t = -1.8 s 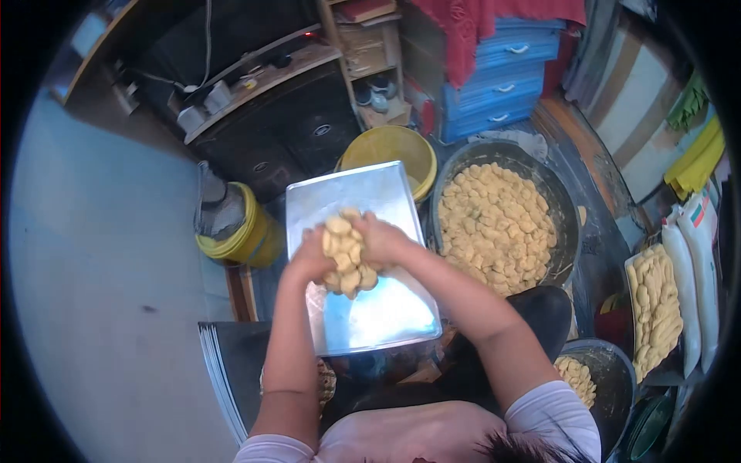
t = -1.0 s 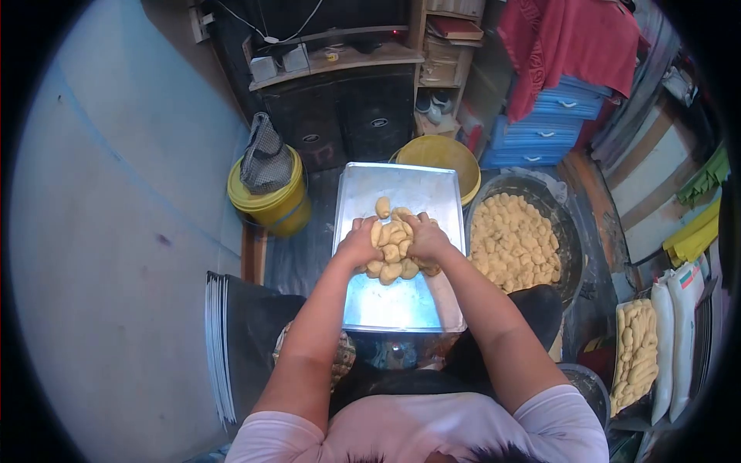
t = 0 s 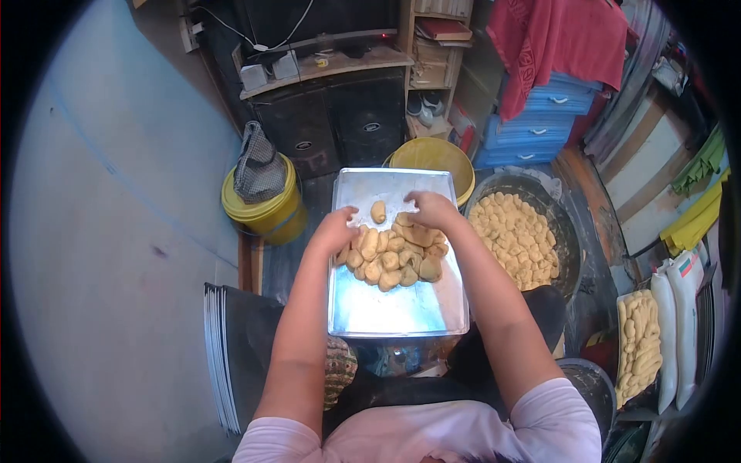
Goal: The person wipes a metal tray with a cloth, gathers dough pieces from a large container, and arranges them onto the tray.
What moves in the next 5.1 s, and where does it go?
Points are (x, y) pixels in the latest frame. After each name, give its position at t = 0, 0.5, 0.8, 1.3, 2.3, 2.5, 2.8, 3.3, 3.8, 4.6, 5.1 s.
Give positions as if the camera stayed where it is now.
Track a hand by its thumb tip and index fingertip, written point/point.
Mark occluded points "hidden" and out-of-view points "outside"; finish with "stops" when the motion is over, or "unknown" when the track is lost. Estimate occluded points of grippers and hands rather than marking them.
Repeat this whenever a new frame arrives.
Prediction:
oval dough piece: hidden hidden (340, 247) (361, 180) stops
oval dough piece: (379, 212) (390, 172) (383, 181) stops
oval dough piece: hidden hidden hidden hidden hidden hidden hidden (421, 236) (399, 204) (408, 211) (408, 211)
left hand: (365, 234)/(359, 212) (344, 241)/(339, 234) (337, 235)/(339, 229) (368, 192)/(364, 182) (410, 187)/(410, 184) (411, 190)/(411, 182) (386, 230)/(379, 227) (365, 217)/(365, 206) (369, 212)/(374, 197) (403, 214)/(407, 208) (403, 217)/(406, 207)
right hand: (407, 222)/(404, 203) (383, 183)/(381, 172) (389, 201)/(385, 185) (405, 194)/(404, 187) (424, 188)/(427, 176) (423, 190)/(427, 178) (411, 238)/(407, 228) (419, 231)/(414, 223) (399, 203)/(400, 191) (411, 236)/(411, 223) (426, 213)/(427, 201)

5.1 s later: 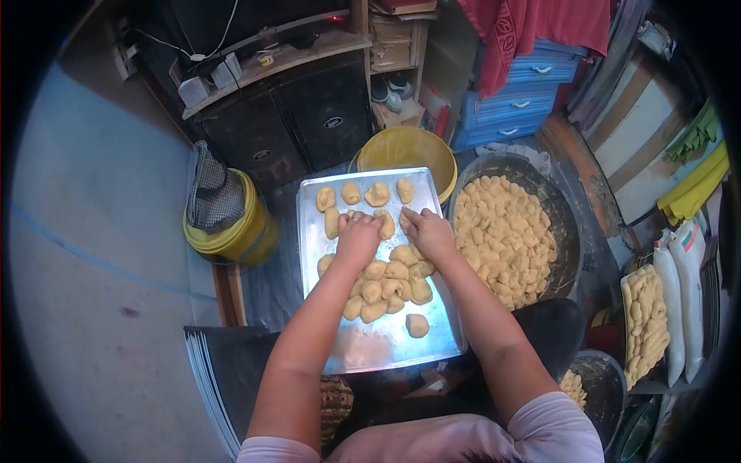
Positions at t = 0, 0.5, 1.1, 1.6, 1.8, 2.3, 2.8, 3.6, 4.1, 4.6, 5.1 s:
bunch of dough pieces: (382, 286) (382, 286) (382, 286) (382, 286) (382, 286) (382, 286) (382, 286) (382, 286) (382, 286) (382, 286) (370, 324)
oval dough piece: hidden (404, 266) (411, 267) (407, 263) (400, 250) (388, 260) stops
round dough piece: hidden hidden hidden hidden hidden hidden (331, 289) (327, 275) (308, 285) (327, 289) (328, 289)
round dough piece: hidden hidden hidden hidden hidden hidden hidden (384, 303) (392, 292) stops
left hand: (378, 231)/(381, 218) (371, 281)/(355, 273) (340, 262)/(333, 243) (374, 271)/(365, 254) (370, 261)/(358, 246) (331, 259)/(331, 243) (343, 299)/(339, 284) (337, 276)/(324, 259) (320, 290)/(312, 279) (321, 292)/(312, 287) (382, 354)/(373, 333)
right hand: (405, 223)/(405, 208) (397, 269)/(406, 253) (413, 252)/(418, 236) (407, 269)/(404, 261) (394, 253)/(402, 238) (416, 254)/(424, 241) (387, 319)/(387, 299) (399, 310)/(387, 295) (399, 302)/(400, 293) (402, 345)/(417, 307) (393, 352)/(391, 327)

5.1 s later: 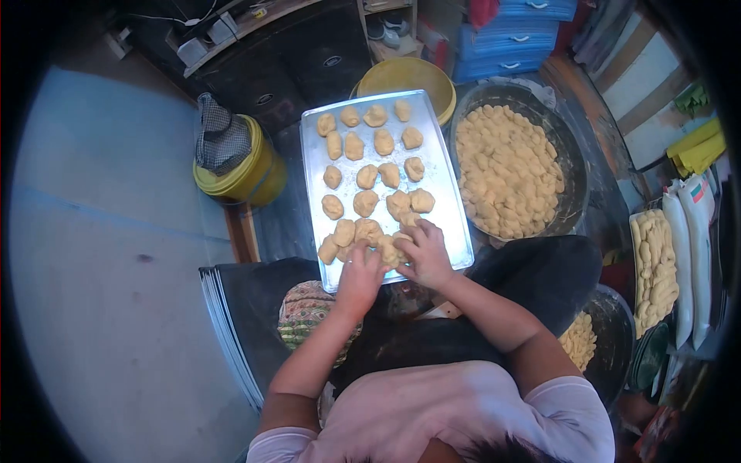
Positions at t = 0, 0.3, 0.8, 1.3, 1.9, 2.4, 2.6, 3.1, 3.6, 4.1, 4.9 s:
bunch of dough pieces: (377, 244) (377, 245) (386, 256) (409, 268) (544, 170) hidden hidden hidden hidden hidden hidden
oval dough piece: (328, 249) (328, 249) (328, 249) (328, 249) (328, 249) (328, 249) (328, 249) (328, 249) (328, 249) (344, 248) (349, 249)
round dough piece: (344, 231) (344, 231) (344, 231) (344, 231) (344, 231) (344, 231) (348, 231) (349, 251) (357, 249) (366, 248) (373, 242)
oval dough piece: hidden hidden hidden hidden hidden (449, 219) (432, 235) stops
left hand: (387, 266)/(377, 244) (385, 272)/(378, 248) (386, 262)/(381, 240) (399, 264)/(381, 230) (522, 173)/(508, 145) (425, 216)/(418, 201) (354, 234)/(340, 220) (402, 257)/(390, 231) (357, 243)/(352, 231) (347, 247)/(337, 235) (333, 183)/(325, 170)
right hand: (398, 265)/(395, 238) (396, 269)/(391, 237) (402, 258)/(395, 237) (418, 263)/(410, 238) (537, 170)/(548, 144) (449, 225)/(451, 203) (429, 238)/(438, 223) (424, 215)/(421, 195) (397, 245)/(394, 237) (364, 252)/(365, 238) (371, 209)/(361, 201)

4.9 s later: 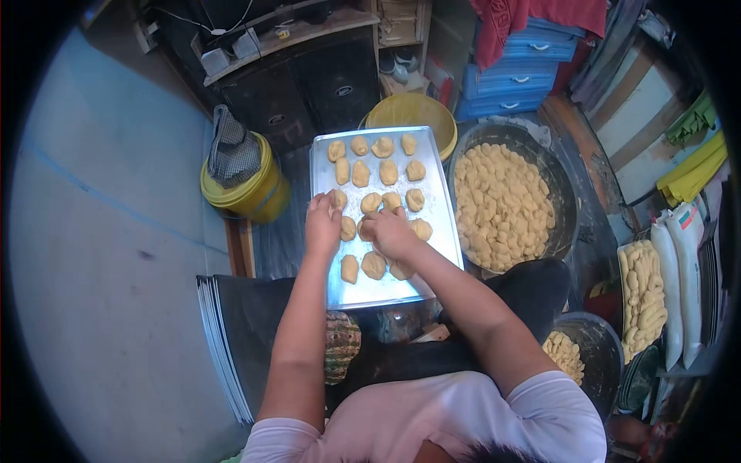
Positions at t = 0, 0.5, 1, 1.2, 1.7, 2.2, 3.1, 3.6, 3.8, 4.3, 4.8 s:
oval dough piece: (360, 174) (345, 171) (363, 170) stops
left hand: (339, 206)/(332, 193) (347, 172)/(341, 161) (340, 153)/(330, 143) (345, 148)/(335, 138) (367, 148)/(363, 136) (392, 175)/(389, 154) (376, 200)/(371, 191) (344, 176)/(336, 159) (345, 186)/(334, 168) (353, 211)/(351, 194) (377, 208)/(374, 192)
right hand: (373, 234)/(364, 225) (357, 181)/(355, 166) (380, 150)/(379, 133) (381, 149)/(382, 133) (403, 146)/(407, 132) (403, 167)/(412, 153) (398, 207)/(392, 189) (421, 213)/(422, 194) (418, 229)/(422, 211) (404, 242)/(399, 220) (389, 211)/(386, 188)

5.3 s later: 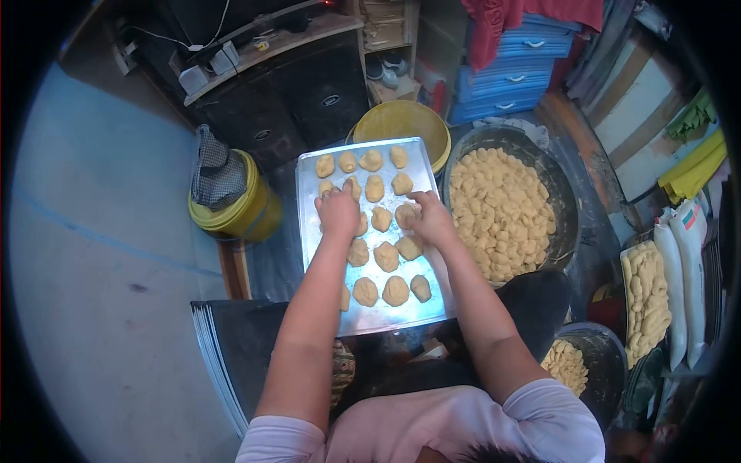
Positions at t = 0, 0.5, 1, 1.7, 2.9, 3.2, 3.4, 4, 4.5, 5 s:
oval dough piece: (344, 297) (344, 297) (344, 297) (344, 297) (344, 297) (344, 297) (343, 296) (339, 294) (340, 297) (324, 312)
left hand: (354, 198)/(349, 183) (350, 230)/(343, 210) (335, 263)/(335, 243) (332, 265)/(327, 248) (406, 295)/(405, 283) (385, 288)/(382, 273) (364, 292)/(359, 280) (346, 301)/(344, 290) (342, 299)/(339, 287) (225, 340)/(214, 333)
right hand: (406, 217)/(409, 195) (411, 239)/(416, 217) (404, 268)/(400, 245) (389, 307)/(382, 285) (421, 289)/(423, 274) (422, 287)/(425, 272) (404, 288)/(400, 274) (359, 262)/(352, 258) (358, 303)/(358, 297) (285, 381)/(255, 367)

